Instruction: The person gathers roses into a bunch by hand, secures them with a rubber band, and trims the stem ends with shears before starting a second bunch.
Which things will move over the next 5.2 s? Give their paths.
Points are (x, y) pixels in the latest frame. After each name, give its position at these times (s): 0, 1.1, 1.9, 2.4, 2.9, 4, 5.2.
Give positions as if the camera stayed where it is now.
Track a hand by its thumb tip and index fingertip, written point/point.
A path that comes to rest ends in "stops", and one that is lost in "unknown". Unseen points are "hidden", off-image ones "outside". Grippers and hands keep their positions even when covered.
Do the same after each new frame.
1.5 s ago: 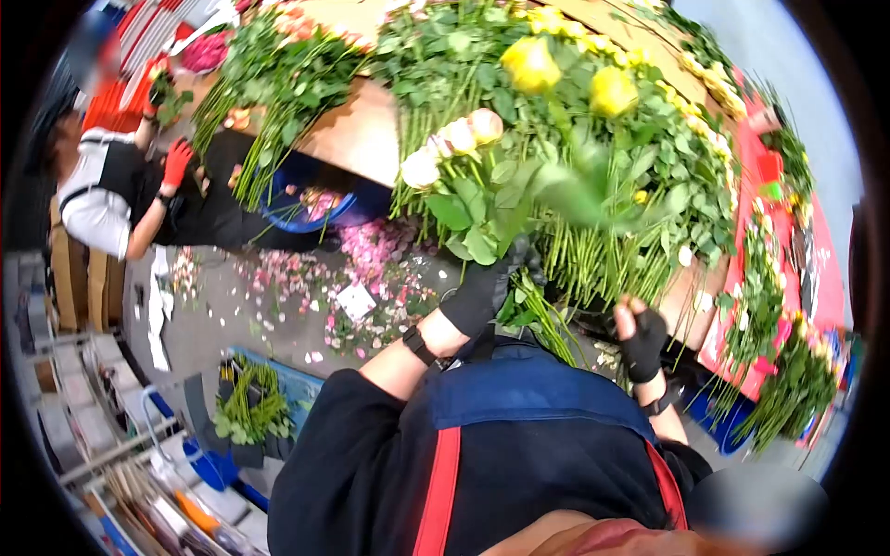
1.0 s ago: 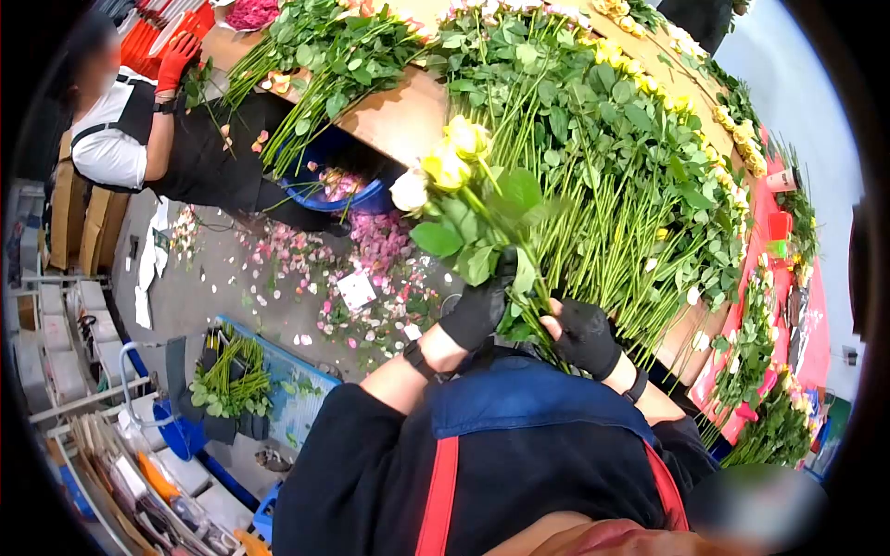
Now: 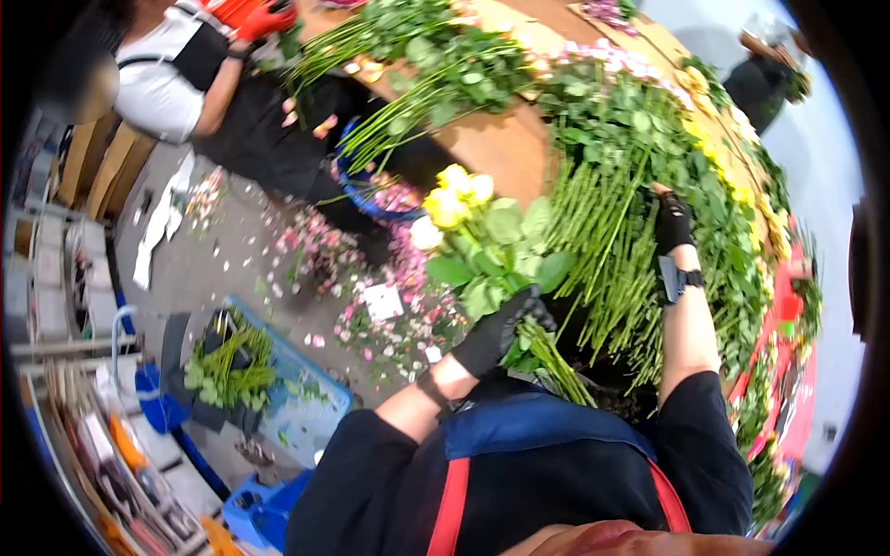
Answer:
bunch of yellow, cream and pink roses: (494, 271) (717, 454) (738, 472) (745, 485) (728, 497) (697, 518) (755, 501)
left hand: (529, 291)/(536, 306) (714, 485)/(709, 487) (730, 497)/(730, 492) (742, 495)/(739, 488) (734, 511)/(740, 502) (704, 551)/(703, 538) (732, 532)/(739, 526)
right hand: (659, 189)/(654, 186) (668, 503)/(683, 491) (749, 495)/(747, 493) (743, 499)/(741, 497) (738, 497)/(743, 491) (711, 519)/(714, 509) (722, 530)/(724, 530)

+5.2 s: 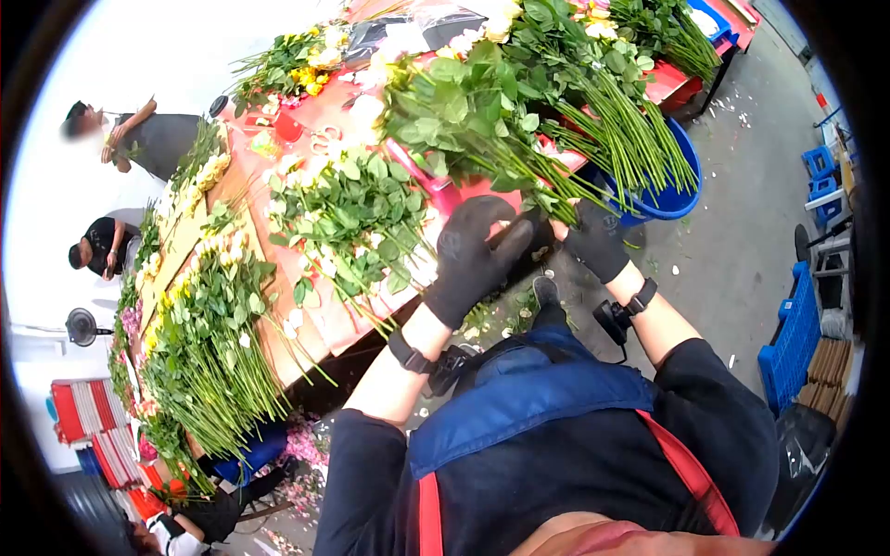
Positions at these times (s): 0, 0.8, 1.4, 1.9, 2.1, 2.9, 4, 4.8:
bunch of yellow, cream and pink roses: (480, 132) (488, 120) (511, 125) stops
bunch of white, pink and yellow roses: hidden hidden hidden hidden hidden (356, 190) (315, 320) (251, 385)
left hand: (522, 229)/(506, 206) (524, 137)/(527, 135) (560, 140)/(541, 150) (447, 242)/(438, 238) (376, 287)/(375, 282) (349, 313)/(349, 303) (334, 331)/(337, 317) (261, 382)/(266, 375)
right hand: (555, 224)/(565, 209) (552, 191)/(549, 156) (554, 186)/(550, 173) (526, 203)/(525, 196) (420, 254)/(437, 246) (402, 233)/(411, 231) (367, 343)/(359, 335) (313, 279)/(322, 273)

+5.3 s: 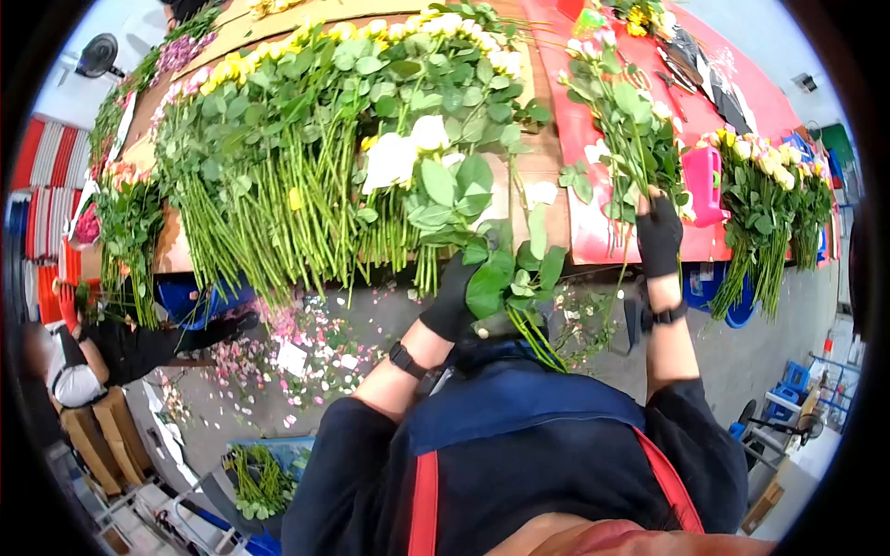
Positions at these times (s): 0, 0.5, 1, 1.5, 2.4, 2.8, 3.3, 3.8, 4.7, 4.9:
bunch of white, pink and yellow roses: (466, 229) (430, 232) (359, 281) (344, 284) (329, 281) (329, 300) (303, 334) (276, 345) (188, 275) (175, 280)
left hand: (490, 253)/(499, 240) (464, 266)/(483, 253) (397, 290)/(408, 296) (371, 286)/(389, 285) (374, 301)/(405, 280) (367, 300)/(395, 291) (327, 329)/(347, 316) (291, 336)/(312, 325) (196, 277)/(211, 275) (184, 285)/(196, 279)
right hand: (640, 202)/(645, 193) (505, 329)/(500, 311) (468, 176)/(484, 187) (483, 161)/(489, 161) (418, 302)/(413, 291) (482, 193)/(497, 196) (445, 148)/(449, 152) (412, 130)/(429, 125) (269, 234)/(276, 231) (247, 312)/(243, 308)

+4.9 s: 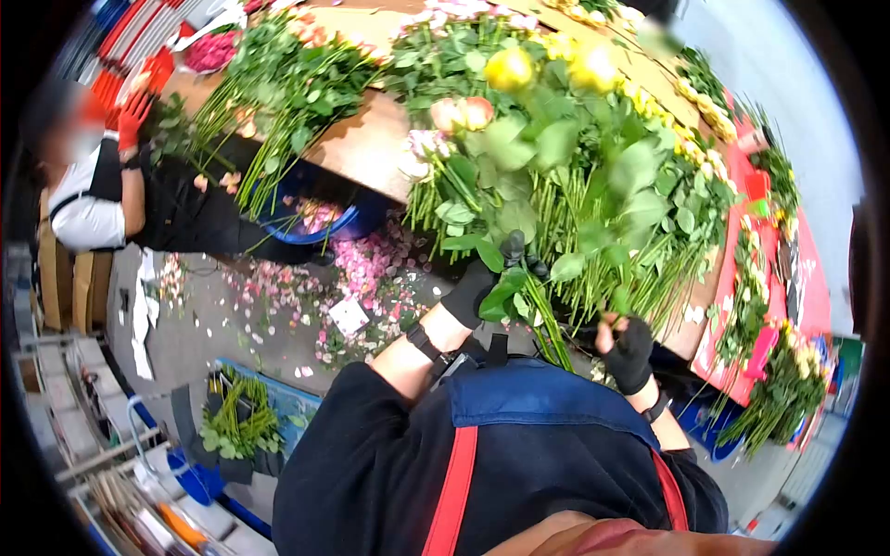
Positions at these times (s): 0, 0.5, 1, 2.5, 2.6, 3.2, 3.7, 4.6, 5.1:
bunch of white, pink and yellow roses: (480, 222) (435, 234) (377, 265) (640, 345) (663, 367) (730, 446) (759, 411) (756, 388) (763, 408)
left hand: (510, 243)/(527, 248) (441, 270)/(478, 251) (406, 285)/(422, 270) (625, 373)/(632, 370) (645, 395)/(651, 392) (716, 469)/(718, 467) (748, 437)/(748, 437) (759, 402)/(757, 391) (765, 421)/(764, 409)
right hand: (603, 326)/(609, 322) (519, 315)/(517, 305) (464, 274)/(478, 267) (647, 428)/(649, 421) (661, 447)/(662, 441) (698, 493)/(709, 486) (735, 452)/(740, 446) (778, 381)/(776, 379) (765, 408)/(768, 400)

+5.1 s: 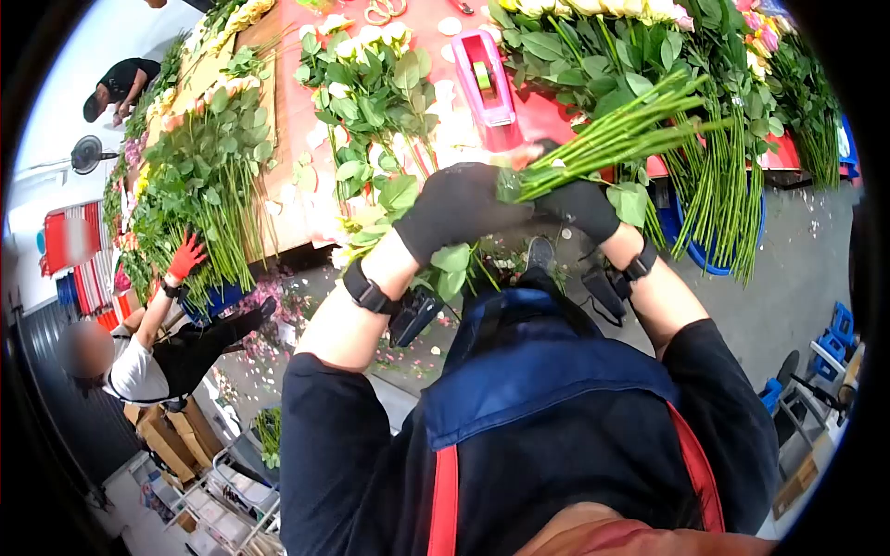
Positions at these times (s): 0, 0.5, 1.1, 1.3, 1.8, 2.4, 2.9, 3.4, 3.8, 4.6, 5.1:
bunch of white, pink and yellow roses: (480, 197) (435, 187) (382, 252) (390, 280) (309, 250) (249, 299) (241, 307) (227, 226) (251, 138) (261, 184) (496, 105)
small pile of loose white roses: (364, 104) (364, 104) (364, 104) (364, 104) (364, 104) (358, 120) (349, 65) (341, 66) stops
red-handled pruning shears: outside outside outside outside outside outside outside outside outside (576, 56) (683, 155)
left hand: (522, 220)/(508, 193) (472, 166)/(454, 159) (391, 257)/(398, 262) (395, 287)/(415, 273) (344, 250)/(335, 228) (259, 294)/(249, 284) (248, 305)/(241, 298) (259, 218)/(250, 196) (234, 160)/(260, 133) (261, 189)/(257, 178) (518, 137)/(526, 118)
right hand: (521, 185)/(516, 161) (500, 179)/(504, 177) (435, 246)/(431, 212) (397, 247)/(382, 206) (415, 222)/(429, 197) (339, 172)/(360, 171) (330, 119)/(344, 112) (270, 193)/(252, 176) (362, 124)/(353, 114) outside (668, 156)/(677, 143)

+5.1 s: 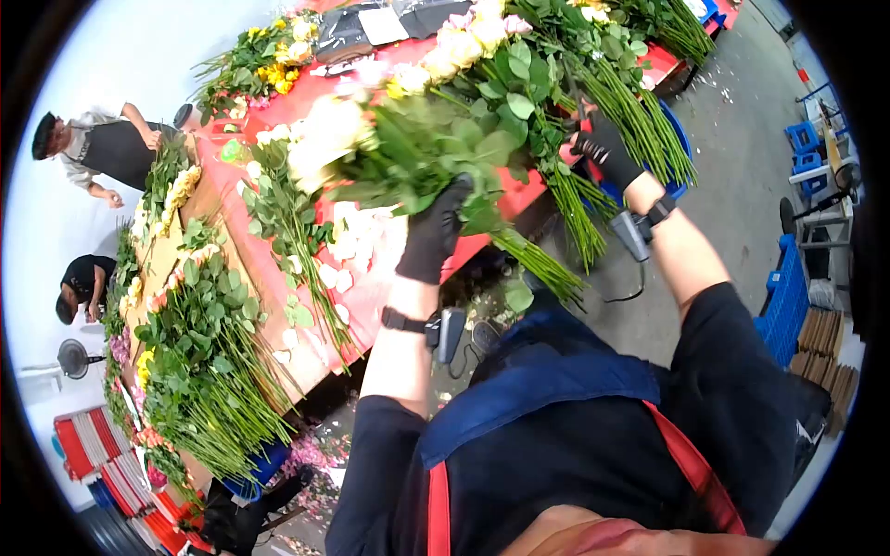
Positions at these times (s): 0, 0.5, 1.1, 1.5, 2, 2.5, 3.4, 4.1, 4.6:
bunch of white, pink and yellow roses: (431, 174) (491, 137) (433, 347) (414, 421) (423, 372) (429, 351) (444, 360) (432, 381) (441, 388)
red-handled pruning shears: (581, 125) (540, 153) (537, 286) (563, 289) (580, 314) (574, 294) (562, 298) (522, 254) (556, 324)
blue plastic bucket: hidden hidden hidden hidden hidden hidden (518, 229) (496, 247) (513, 271)
left hand: (459, 188)/(457, 172) (513, 151)/(515, 143) (454, 360)/(449, 338) (406, 421)/(402, 407) (431, 362)/(422, 352) (429, 343)/(417, 333) (454, 356)/(439, 355) (437, 380)/(428, 377) (455, 384)/(439, 381)
right hand: (570, 134)/(571, 120) (549, 163)/(540, 131) (560, 301)/(535, 275) (561, 303)/(537, 305) (565, 329)/(560, 323) (565, 296)/(565, 300) (546, 291)/(541, 286) (524, 245)/(516, 247) (551, 309)/(545, 309)

